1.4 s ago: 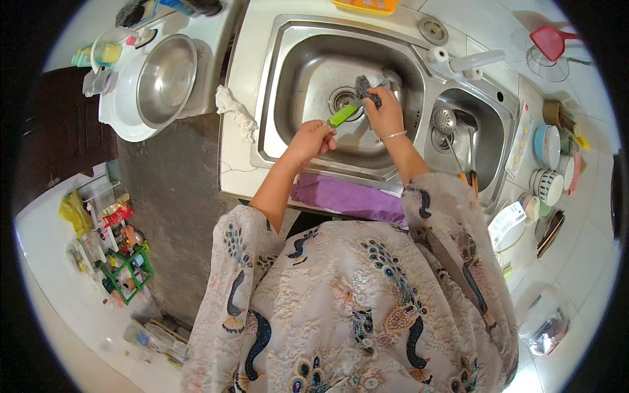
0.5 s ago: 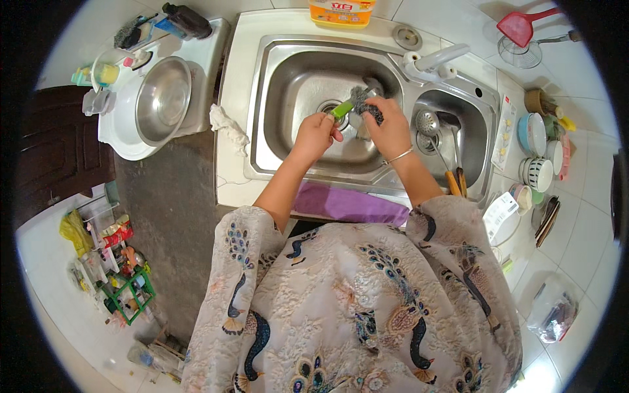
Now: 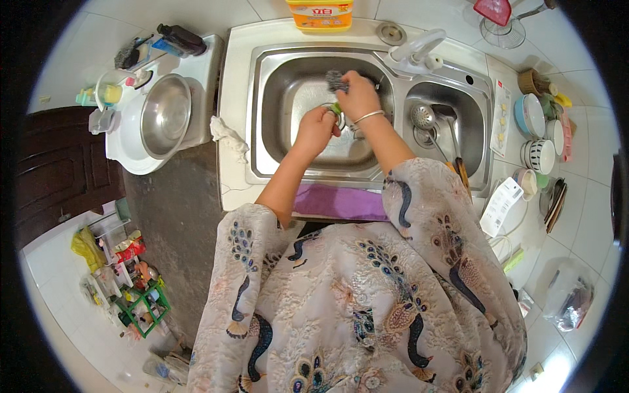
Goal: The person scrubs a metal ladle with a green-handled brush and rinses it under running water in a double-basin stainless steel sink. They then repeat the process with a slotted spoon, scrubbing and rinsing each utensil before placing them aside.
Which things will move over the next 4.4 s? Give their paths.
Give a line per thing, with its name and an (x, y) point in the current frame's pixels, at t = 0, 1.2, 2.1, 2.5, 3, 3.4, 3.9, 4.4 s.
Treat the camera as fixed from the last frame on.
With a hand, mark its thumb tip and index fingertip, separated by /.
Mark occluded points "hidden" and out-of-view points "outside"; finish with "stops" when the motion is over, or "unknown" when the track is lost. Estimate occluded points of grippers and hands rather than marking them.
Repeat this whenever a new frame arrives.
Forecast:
metal ladle with green handle: (348, 98) (354, 99) (356, 98) (356, 101) (341, 110) (336, 112) (338, 118) (336, 118)
steel wool scrubber: (338, 82) (356, 93) (365, 119) (356, 112) (343, 107) (338, 110) (345, 113) (315, 132)
left hand: (330, 114)/(335, 124) (340, 113)/(345, 122) (341, 117)/(345, 126) (339, 124)/(345, 132) (317, 141)/(320, 147) (299, 135)/(301, 126) (312, 143)/(310, 134) (313, 145)/(315, 151)
right hand: (338, 90)/(344, 79) (356, 105)/(362, 91) (373, 128)/(373, 117) (366, 125)/(365, 114) (348, 117)/(346, 107) (341, 115)/(343, 105) (346, 121)/(351, 114) (325, 138)/(324, 126)

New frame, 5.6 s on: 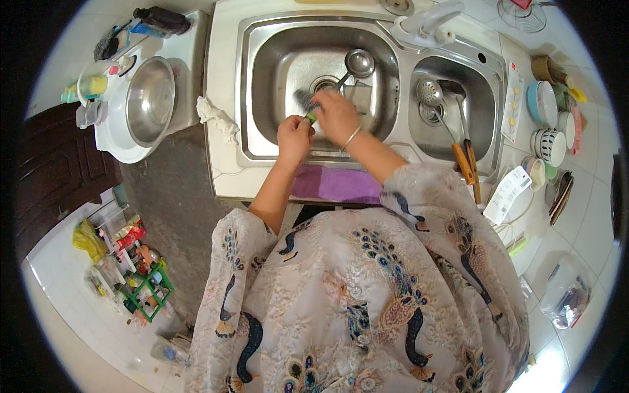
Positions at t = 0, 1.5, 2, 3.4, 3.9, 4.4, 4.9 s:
steel wool scrubber: (308, 101) (328, 83) (330, 94) (343, 77) (320, 93) (305, 104) (311, 95)
right hand: (319, 109)/(319, 100) (331, 92)/(330, 82) (331, 103)/(329, 94) (346, 85)/(347, 76) (330, 103)/(328, 93) (327, 106)/(323, 98) (325, 109)/(320, 102)

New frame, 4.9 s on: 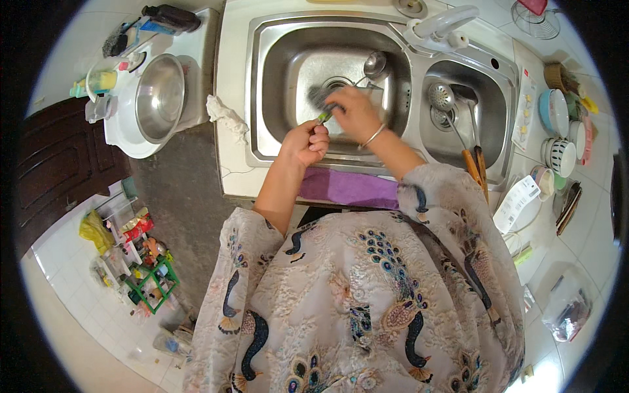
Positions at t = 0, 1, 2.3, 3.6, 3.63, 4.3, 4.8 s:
steel wool scrubber: (321, 97) (350, 85) (322, 99) (345, 99) (346, 99) (343, 95) (320, 103)
left hand: (317, 123)/(316, 127) (312, 119)/(313, 127) (312, 122)/(312, 119) (299, 118)/(295, 112) (298, 118)/(293, 112) (316, 119)/(313, 123) (317, 122)/(314, 126)
right hand: (335, 111)/(330, 104) (358, 94)/(356, 83) (336, 106)/(336, 94) (344, 108)/(347, 96) (345, 108)/(348, 96) (345, 101)/(342, 91) (333, 115)/(329, 106)

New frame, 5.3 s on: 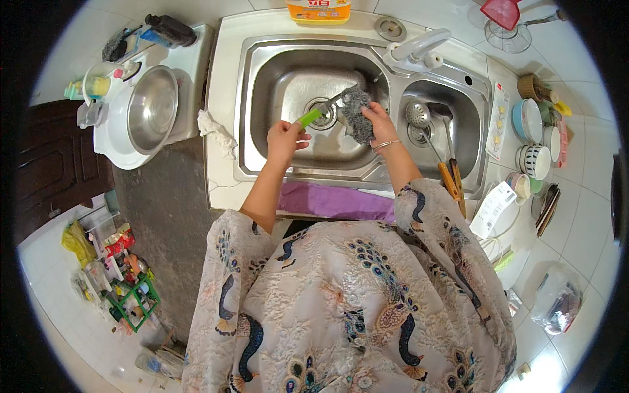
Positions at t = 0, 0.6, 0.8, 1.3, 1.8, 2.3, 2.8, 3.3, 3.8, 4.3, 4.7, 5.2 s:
metal ladle with green handle: (329, 104) (332, 110) (326, 118) (326, 125) (313, 119) (316, 130) (315, 124) (317, 128) (327, 130) (331, 133) (315, 120) (317, 134)
steel wool scrubber: (358, 115) (321, 117) (343, 84) (342, 87) (370, 70) (345, 80) (346, 61) (339, 80) (340, 85) (348, 78) (337, 88) (325, 109)
left hand: (298, 122)/(296, 128) (317, 136)/(312, 146) (312, 141)/(308, 152) (307, 154)/(303, 164) (282, 162)/(277, 157) (279, 155)/(272, 152) (305, 159)/(309, 168) (313, 169)/(312, 174) (319, 163)/(319, 169) (329, 172)/(323, 176) (297, 150)/(281, 154) (285, 162)/(272, 158)
right hand: (361, 108)/(361, 104) (331, 123)/(329, 112) (341, 101)/(339, 92) (347, 98)/(344, 89) (368, 69)/(365, 66) (344, 89)/(342, 79) (347, 76)/(350, 66) (343, 92)/(341, 85) (340, 102)/(338, 92) (351, 85)/(353, 75) (342, 112)/(340, 99) (341, 104)/(337, 94)

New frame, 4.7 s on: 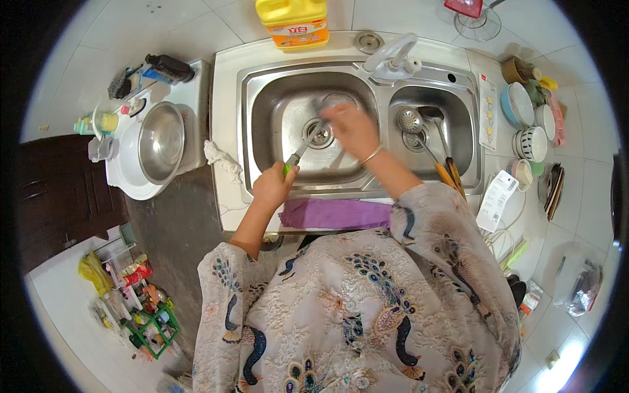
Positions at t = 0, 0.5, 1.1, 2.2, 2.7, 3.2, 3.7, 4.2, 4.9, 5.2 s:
metal ladle with green handle: (310, 140) (314, 152) (315, 135) (309, 136) (322, 130) (319, 141) (310, 145) (292, 147) (318, 140) (321, 145)
steel wool scrubber: (323, 106) (317, 128) hidden hidden (325, 121) (325, 121) (324, 125) (323, 128) (334, 105) (337, 110)
left hand: (296, 169)/(283, 175) (288, 182)/(275, 180) (294, 173)/(281, 175) (287, 174)/(276, 175) (301, 166)/(293, 175) (284, 164)/(300, 179) (295, 183)/(303, 183) (287, 186)/(289, 187) (313, 172)/(311, 176) (316, 179)/(311, 182)
right hand: (332, 128)/(329, 116) (331, 120)/(326, 112) (368, 66)/(376, 63) (356, 87)/(353, 83) (348, 84)/(344, 85) (353, 100)/(360, 98) (334, 90)/(343, 86) (328, 129)/(328, 119) (334, 116)/(339, 103) (339, 117)/(344, 116)

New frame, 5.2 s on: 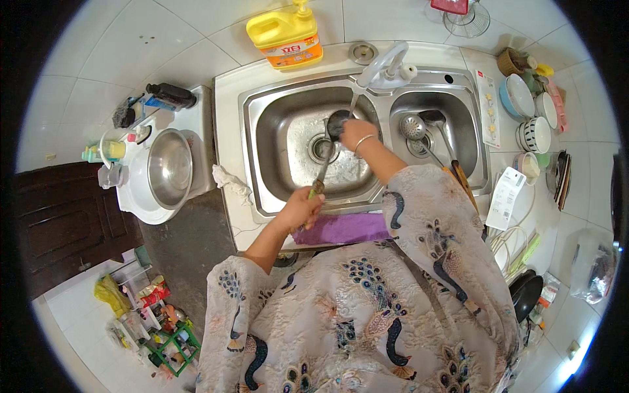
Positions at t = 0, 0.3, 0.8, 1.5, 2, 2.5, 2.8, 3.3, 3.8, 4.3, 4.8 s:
metal ladle with green handle: (326, 162) (318, 155) (330, 158) (365, 110) (392, 113) (389, 114) (371, 112) (375, 111) (376, 115) (367, 121) (374, 117)
steel wool scrubber: (339, 125) (332, 117) (370, 115) (429, 94) (464, 131) (458, 142) (436, 137) (440, 143) (446, 129) (431, 100) (349, 125)
left hand: (324, 195)/(319, 200) (318, 194)/(313, 198) (308, 194)/(312, 201) (313, 119)/(314, 126) (326, 103)/(337, 103) (324, 100)/(334, 102) (367, 102)/(376, 106) (360, 102)/(365, 101) (329, 114)/(317, 100) (342, 148)/(334, 142) (350, 150)/(342, 144)
right hand: (343, 132)/(347, 129) (340, 131)/(338, 123) (364, 120)/(375, 108) (427, 96)/(440, 99) (460, 127)/(470, 132) (456, 127)/(465, 133) (431, 129)/(444, 135) (435, 132)/(447, 141) (441, 119)/(452, 125) (424, 103)/(433, 103) (353, 131)/(355, 123)

